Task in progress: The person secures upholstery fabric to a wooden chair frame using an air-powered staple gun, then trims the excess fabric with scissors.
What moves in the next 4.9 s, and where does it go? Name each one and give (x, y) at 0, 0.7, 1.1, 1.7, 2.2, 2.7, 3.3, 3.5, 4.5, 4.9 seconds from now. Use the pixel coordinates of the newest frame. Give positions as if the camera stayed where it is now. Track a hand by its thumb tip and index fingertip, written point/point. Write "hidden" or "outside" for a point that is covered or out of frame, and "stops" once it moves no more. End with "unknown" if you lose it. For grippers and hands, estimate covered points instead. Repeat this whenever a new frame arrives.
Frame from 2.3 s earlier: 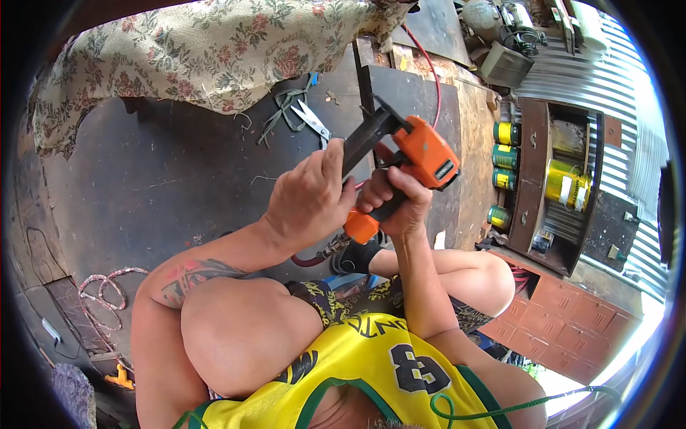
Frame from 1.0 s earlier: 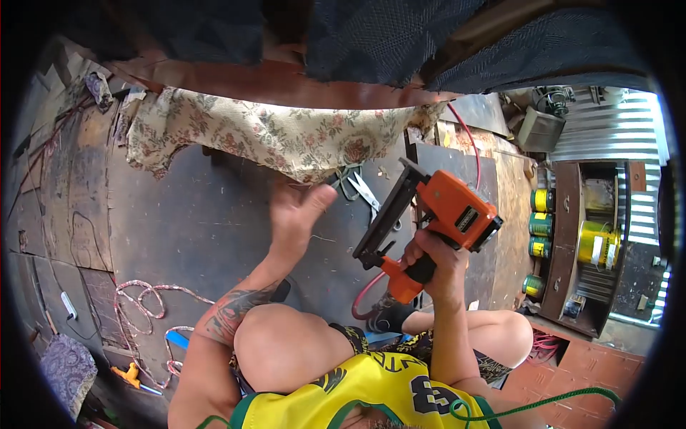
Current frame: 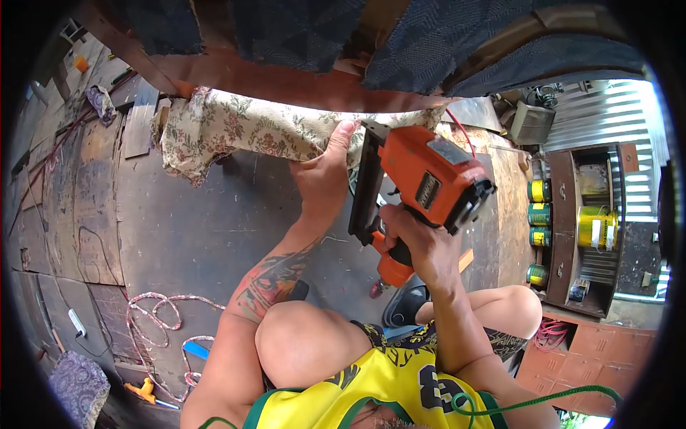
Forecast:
orange pneumatic staple gun: (413, 191) (388, 178) (388, 178) (417, 180) (428, 184) (407, 176) (405, 175) (405, 175) (428, 177) (423, 172)
floral upholstery fabric: (284, 129) (268, 124) (268, 125) (276, 130) (284, 129) (284, 132) (283, 132) (282, 132) (287, 131) (288, 134)
left hand: (347, 125)/(341, 121) (340, 129)/(339, 124) (339, 130)/(338, 124) (345, 129)/(339, 122) (364, 141)/(358, 132) (357, 132)/(350, 122) stops
right hand: (387, 213)/(392, 208) (364, 187)/(369, 189) (360, 186)/(365, 187) (399, 187)/(399, 177) (410, 193)/(410, 196) (387, 188)/(392, 189) (385, 182)/(388, 185) (384, 183)/(386, 178) (413, 184)/(413, 188) (406, 180)/(409, 182)

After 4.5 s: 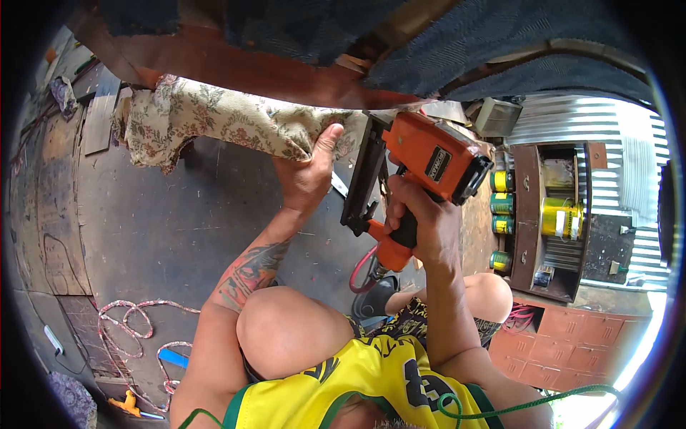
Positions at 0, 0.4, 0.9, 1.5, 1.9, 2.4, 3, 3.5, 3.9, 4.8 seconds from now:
orange pneumatic staple gun: (412, 176) (412, 170) (410, 168) (398, 166) (394, 167) (394, 170) (425, 212) (405, 220) (352, 211) (315, 222)
black-handled scissors: (341, 187) (341, 187) (341, 187) (341, 187) (341, 187) (341, 187) (341, 187) (341, 187) (341, 187) (359, 209)
floral upholstery fabric: (257, 122) (260, 126) (261, 121) (256, 122) (253, 121) (253, 120) (266, 121) (279, 125) (294, 129) (289, 127)
left hand: (338, 128)/(328, 119) (336, 128)/(327, 119) (347, 126)/(340, 123) (348, 131)/(338, 122) (347, 132)/(336, 123) (345, 132)/(335, 124) (345, 132)/(335, 122) (330, 138)/(316, 126) (305, 134)/(299, 127) (307, 154)/(303, 151)
right hand: (396, 184)/(395, 187) (389, 179)/(390, 180) (389, 177)/(390, 182) (387, 176)/(387, 186) (386, 175)/(383, 180) (380, 177)/(381, 173) (388, 213)/(390, 211) (366, 213)/(369, 215) (320, 209)/(333, 209) (350, 214)/(357, 209)

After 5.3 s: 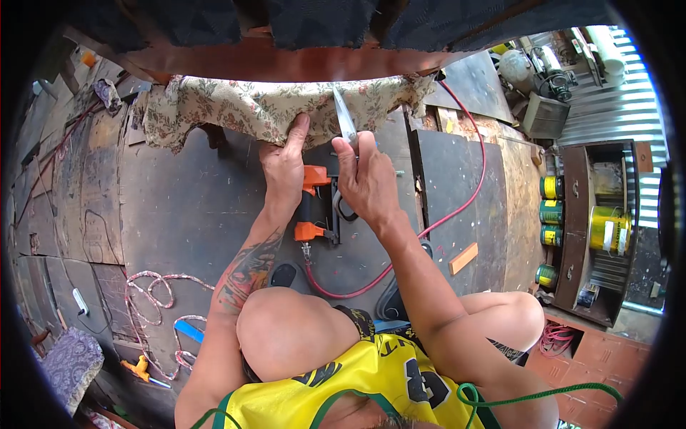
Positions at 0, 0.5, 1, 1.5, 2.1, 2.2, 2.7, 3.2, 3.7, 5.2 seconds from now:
orange pneumatic staple gun: (316, 204) (316, 204) (316, 204) (316, 204) (316, 204) (316, 204) (303, 207) (323, 195) (391, 169) (337, 137)
black-handled scissors: (349, 142) (339, 135) (374, 170) (391, 233) stops
floral upholstery fabric: (277, 107) (269, 108) (270, 107) (271, 105) (270, 107) (272, 108) (268, 106) (272, 109) (260, 105) (238, 102)
left hand: (301, 116)/(300, 109) (302, 120)/(303, 112) (303, 117)/(305, 110) (314, 93)/(304, 90) (314, 104)/(304, 94) (312, 111)/(300, 98) (314, 108)/(317, 98) (307, 110)/(308, 102) (327, 95)/(322, 94) (325, 103)/(320, 100)
right hand: (339, 143)/(357, 150) (334, 130)/(358, 144) (365, 166)/(370, 173) (355, 220)/(357, 207) (292, 232)/(307, 210) (293, 239)/(308, 213) (297, 239)/(316, 218) (316, 200)/(333, 189) (398, 194)/(407, 190) (343, 152)/(349, 150)

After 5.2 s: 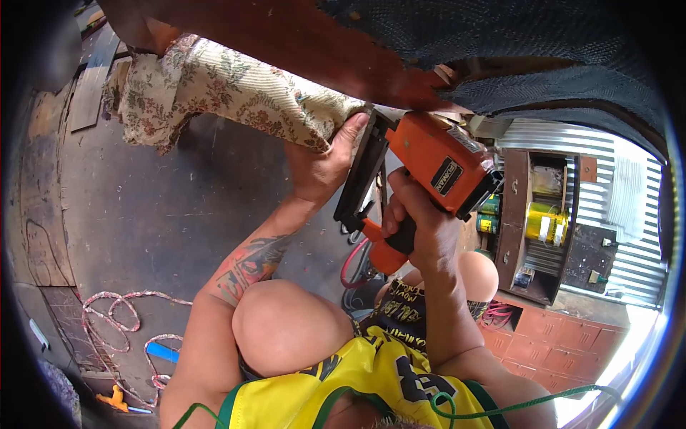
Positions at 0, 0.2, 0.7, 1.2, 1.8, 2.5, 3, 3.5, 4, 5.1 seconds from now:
orange pneumatic staple gun: (420, 180) (425, 182) (444, 221) (437, 224) (447, 227) (436, 230) (425, 233) (424, 237) (444, 253) (408, 268)
floral upholstery fabric: (257, 94) (260, 94) (272, 97) (277, 95) (277, 95) (277, 95) (277, 95) (277, 95) (277, 95) (237, 95)
left hand: (362, 117)/(354, 110) (359, 116)/(351, 109) (367, 118)/(358, 110) (390, 217)/(385, 189) (390, 223)/(385, 186) (377, 225)/(375, 176) (364, 227)/(366, 174) (370, 228)/(367, 170) (283, 157)/(268, 133) (136, 117)/(161, 84)
right hand: (395, 181)/(392, 176) (404, 187)/(404, 187) (423, 220)/(414, 207) (420, 223)/(411, 214) (428, 224)/(427, 225) (409, 227)/(408, 236) (396, 231)/(391, 232) (382, 234)/(379, 229) (376, 242)/(380, 242) (363, 259)/(366, 252)

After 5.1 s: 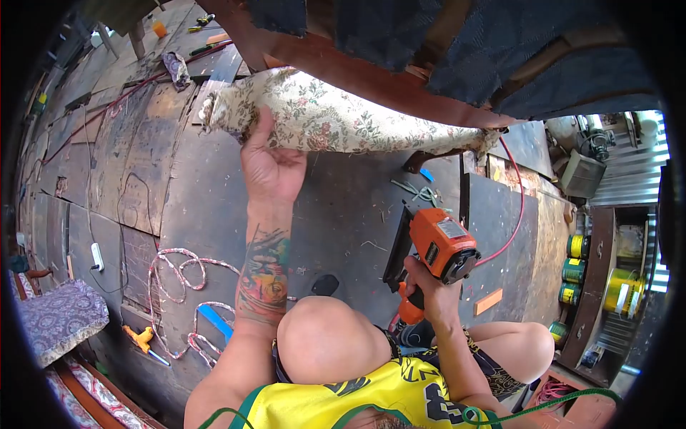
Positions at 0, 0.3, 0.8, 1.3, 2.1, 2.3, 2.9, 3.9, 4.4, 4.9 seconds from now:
orange pneumatic staple gun: (431, 252) (425, 254) (450, 259) (465, 227) (394, 219) (394, 223) (418, 221) (408, 188) (406, 175) (396, 169)
floral upholstery fabric: (332, 120) (336, 120) (331, 121) (363, 138) (330, 135) (332, 134) (334, 127) (323, 128) (330, 128) (332, 130)
left hand: (255, 110)/(273, 96) (247, 119)/(264, 104) (258, 83)/(251, 79) (307, 96)/(306, 98) (356, 139)/(370, 137) (362, 142)/(377, 140) (385, 119)/(395, 130) (384, 132)/(382, 125) stops
right hand: (409, 261)/(414, 258) (403, 266)/(411, 262) (422, 280)/(427, 267) (445, 232)/(448, 229) (354, 222)/(376, 215) (345, 234)/(374, 221) (381, 213)/(396, 220) (374, 181)/(387, 188) (380, 170)/(388, 179) (375, 164)/(381, 171)

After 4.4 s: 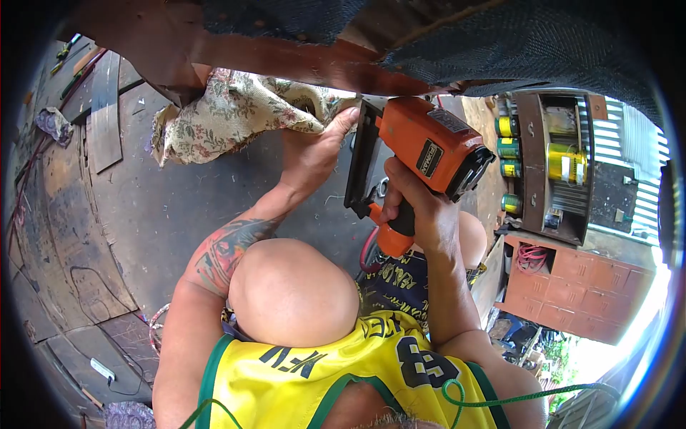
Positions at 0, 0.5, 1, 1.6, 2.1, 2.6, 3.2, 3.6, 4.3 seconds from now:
orange pneumatic staple gun: (412, 163) (407, 163) (428, 172) (410, 179) (402, 176) (394, 169) (392, 167) (396, 174) (407, 198)
floral upholstery fabric: (263, 107) (260, 107) (261, 104) (254, 106) (252, 111) (245, 113) (244, 115) (244, 110) (256, 110)
left hand: (356, 110)/(350, 100) (354, 110)/(345, 101) (356, 111)/(350, 104) (327, 105)/(309, 90) (333, 109)/(323, 100) (329, 110)/(322, 100) (331, 111)/(324, 102) (329, 109)/(321, 102) (272, 119)/(254, 100)
right hand: (386, 166)/(389, 167) (383, 162)/(385, 165) (405, 179)/(406, 187) (379, 187)/(383, 185) (366, 180)/(371, 180) (364, 172)/(370, 174) (361, 166)/(363, 172) (369, 180)/(372, 185) (371, 219)/(373, 215)

